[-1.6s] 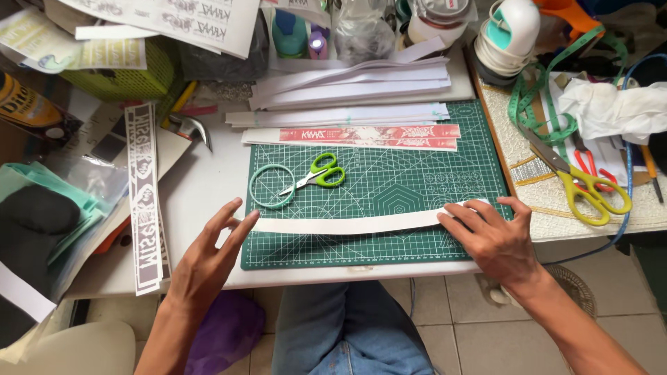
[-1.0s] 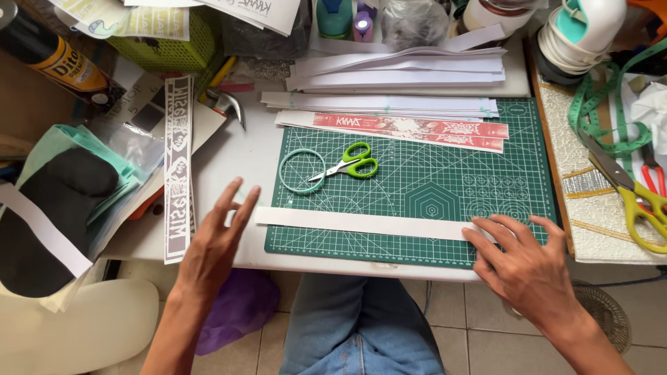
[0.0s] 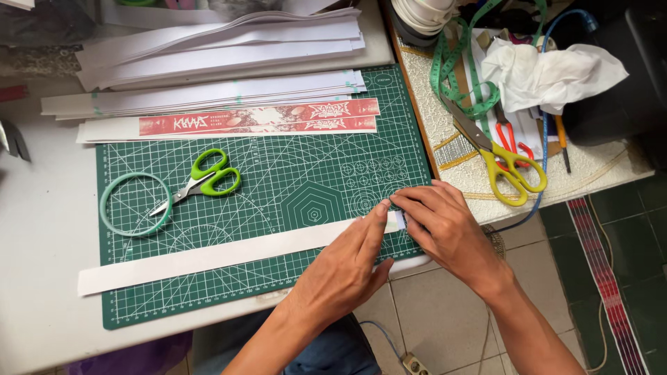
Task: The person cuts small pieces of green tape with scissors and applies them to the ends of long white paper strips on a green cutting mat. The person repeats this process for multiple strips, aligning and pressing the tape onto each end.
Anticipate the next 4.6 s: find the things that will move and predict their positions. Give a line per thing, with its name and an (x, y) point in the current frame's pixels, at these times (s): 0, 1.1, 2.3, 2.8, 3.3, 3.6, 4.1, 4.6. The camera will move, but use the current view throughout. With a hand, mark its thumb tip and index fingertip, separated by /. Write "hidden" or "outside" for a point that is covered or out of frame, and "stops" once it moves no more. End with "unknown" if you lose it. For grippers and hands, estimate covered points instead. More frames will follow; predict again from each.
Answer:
small green tape piece: (387, 204) (393, 202) hidden (404, 212) (397, 211) (400, 211) hidden hidden
left hand: (389, 263)/(380, 204) (389, 266)/(389, 208) (388, 258)/(396, 205) (389, 256)/(392, 202) (386, 259)/(391, 206) (383, 252)/(392, 202) (380, 256)/(394, 204) (389, 244)/(414, 175)
right hand: (405, 220)/(396, 197) (404, 218)/(396, 192) (412, 227)/(403, 189) (430, 230)/(415, 208) (423, 243)/(408, 219) (432, 232)/(409, 206) (435, 253)/(415, 235) (417, 257)/(416, 241)

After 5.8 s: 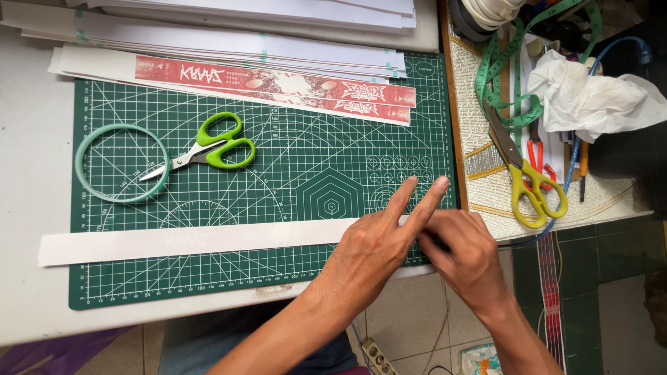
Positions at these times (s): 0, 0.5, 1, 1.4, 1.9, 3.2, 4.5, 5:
small green tape piece: hidden hidden hidden (285, 187) (304, 197) (317, 196) (305, 221) (311, 220)
left hand: (387, 238)/(436, 180) (387, 241)/(435, 182) (399, 234)/(439, 174) (290, 220)/(278, 166) (281, 260)/(288, 206) (292, 255)/(294, 192) (286, 245)/(277, 185) (289, 251)/(290, 187)
right hand: (421, 235)/(425, 221) (425, 266)/(417, 239) (430, 246)/(425, 220) (433, 234)/(428, 209) (333, 227)/(317, 199) (329, 220)/(318, 198) (337, 266)/(315, 248) (318, 245)/(320, 237)

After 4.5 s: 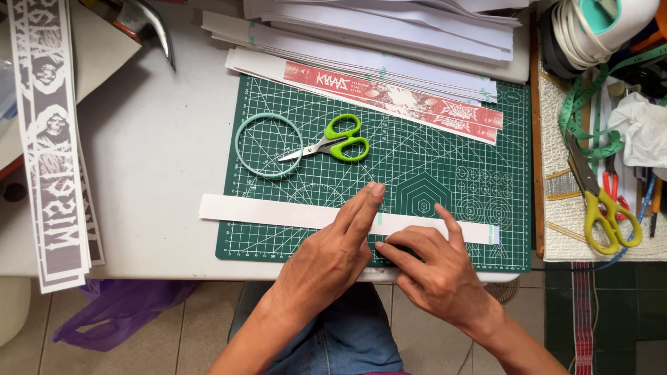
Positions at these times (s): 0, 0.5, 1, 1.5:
right hand: (399, 268)/(383, 247) (386, 245)/(389, 237) (386, 238)/(389, 229) (383, 228)/(387, 214)

